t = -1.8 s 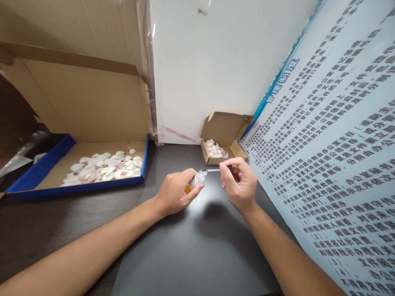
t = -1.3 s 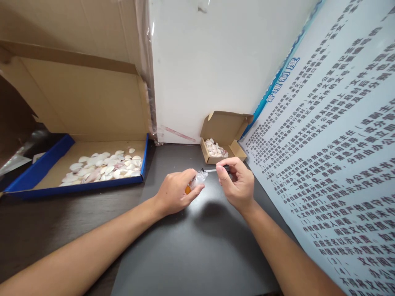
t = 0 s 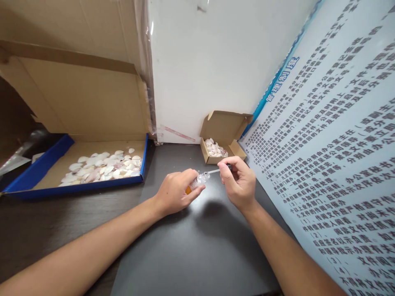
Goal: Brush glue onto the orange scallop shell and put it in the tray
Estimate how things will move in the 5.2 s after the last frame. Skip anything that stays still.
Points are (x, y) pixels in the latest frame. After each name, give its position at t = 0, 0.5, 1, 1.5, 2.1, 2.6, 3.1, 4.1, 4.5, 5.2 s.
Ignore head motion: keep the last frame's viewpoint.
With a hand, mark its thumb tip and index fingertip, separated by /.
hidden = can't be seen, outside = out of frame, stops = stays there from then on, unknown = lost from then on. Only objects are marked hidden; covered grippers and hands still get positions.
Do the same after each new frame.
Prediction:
black-capped glue brush: (225, 168) (222, 169) (223, 170) (217, 174) (217, 172) (220, 166) (218, 168) (220, 170) (223, 166) (222, 164)
right hand: (220, 165)/(218, 169) (219, 164)/(217, 168) (220, 168)/(217, 172) (212, 173)/(211, 174) (211, 171)/(211, 171) (216, 162)/(216, 165) (216, 162)/(211, 165) (218, 163)/(208, 165) (226, 156)/(216, 158) (221, 159)/(215, 161)

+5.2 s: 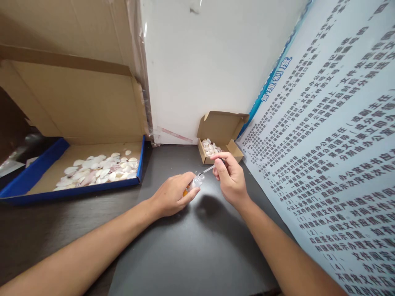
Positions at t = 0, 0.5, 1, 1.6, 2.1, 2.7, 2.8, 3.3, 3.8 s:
small clear glue bottle: (194, 183) (195, 189) (195, 190) (199, 193) stops
black-capped glue brush: (217, 164) (214, 167) (214, 168) (215, 171) (216, 172) (219, 172) (218, 172) (212, 176) (219, 172)
orange scallop shell: (185, 192) (185, 197) (186, 198) (188, 201) (188, 202) stops
left hand: (198, 189)/(189, 191) (196, 193)/(190, 194) (197, 194)/(190, 195) (198, 197)/(191, 197) (199, 201)/(193, 200) stops
right hand: (217, 160)/(211, 161) (214, 161)/(207, 165) (211, 162)/(208, 166) (210, 164)/(208, 169) (210, 165)/(208, 172) (216, 163)/(214, 171) (215, 164)/(213, 172) (206, 169)/(206, 175) (210, 167)/(210, 174)

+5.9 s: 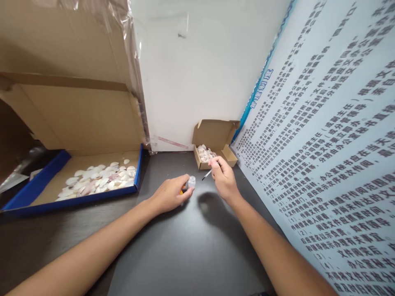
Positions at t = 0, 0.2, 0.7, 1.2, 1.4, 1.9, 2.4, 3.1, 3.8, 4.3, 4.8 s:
small clear glue bottle: (190, 183) (189, 170) (188, 163) stops
black-capped glue brush: (214, 168) (216, 166) (215, 169) (199, 175) (192, 176) (186, 183) (184, 184) (184, 188) (185, 197) (186, 195) (182, 192)
orange scallop shell: (181, 192) (178, 192) (172, 191) (166, 189) (167, 187) (170, 186) (169, 187) (167, 191) stops
left hand: (193, 188)/(186, 190) (192, 175)/(186, 177) (190, 167)/(186, 165) (167, 187)/(169, 178) (169, 180)/(168, 179) (170, 181)/(173, 179) (169, 182)/(171, 181) (169, 183)/(173, 183) stops
right hand: (212, 160)/(209, 168) (214, 159)/(212, 166) (216, 164)/(212, 168) (201, 174)/(198, 176) (193, 175)/(189, 176) (185, 183)/(183, 186) (183, 186)/(181, 186) (184, 188)/(181, 190) (181, 195)/(186, 202) (181, 194)/(188, 200) (182, 194)/(182, 195)

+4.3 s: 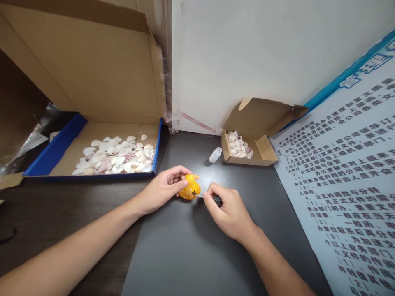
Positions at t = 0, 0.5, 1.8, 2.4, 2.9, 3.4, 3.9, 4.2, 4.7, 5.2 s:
black-capped glue brush: (210, 198) (207, 194) (208, 200) (208, 193) (211, 190) (210, 189) (204, 200) (208, 194) (205, 206) (206, 205)
left hand: (193, 181)/(193, 178) (193, 183)/(196, 179) (192, 179)/(192, 177) (194, 183)/(194, 182) (192, 180)/(188, 181) (193, 180)/(188, 182) (192, 179)/(187, 180) (191, 178)/(188, 181) stops
right hand: (205, 195)/(212, 205) (207, 198)/(206, 198) (204, 200)/(204, 205) (204, 197)/(202, 194) (208, 194)/(205, 193) (211, 192)/(206, 188) (201, 205)/(204, 204) (205, 201)/(205, 197) (203, 209)/(202, 208) (203, 207)/(202, 206)

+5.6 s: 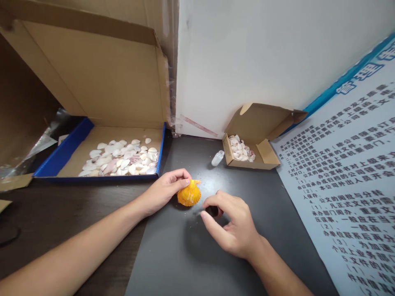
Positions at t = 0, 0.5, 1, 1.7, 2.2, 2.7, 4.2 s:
black-capped glue brush: (209, 211) (207, 210) (208, 212) (214, 203) (209, 205) (210, 213) (213, 211)
right hand: (206, 211)/(205, 213) (203, 211)/(203, 212) (204, 208)/(204, 213) (208, 204)/(207, 203) (208, 209)/(202, 207) (207, 213)/(202, 215) (211, 209)/(205, 212)

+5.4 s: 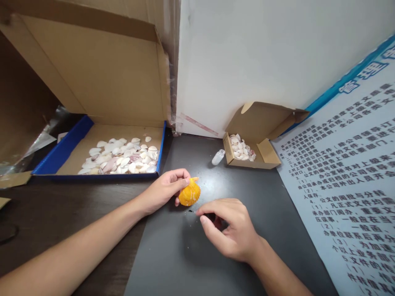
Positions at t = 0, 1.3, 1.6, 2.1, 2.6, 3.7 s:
black-capped glue brush: (207, 216) (205, 215) (209, 202) (211, 206) (211, 208) (209, 203)
right hand: (204, 216)/(199, 217) (203, 216)/(198, 218) (208, 206)/(201, 203) (209, 209)/(203, 208) (208, 210)/(201, 209) (204, 207)/(202, 204)

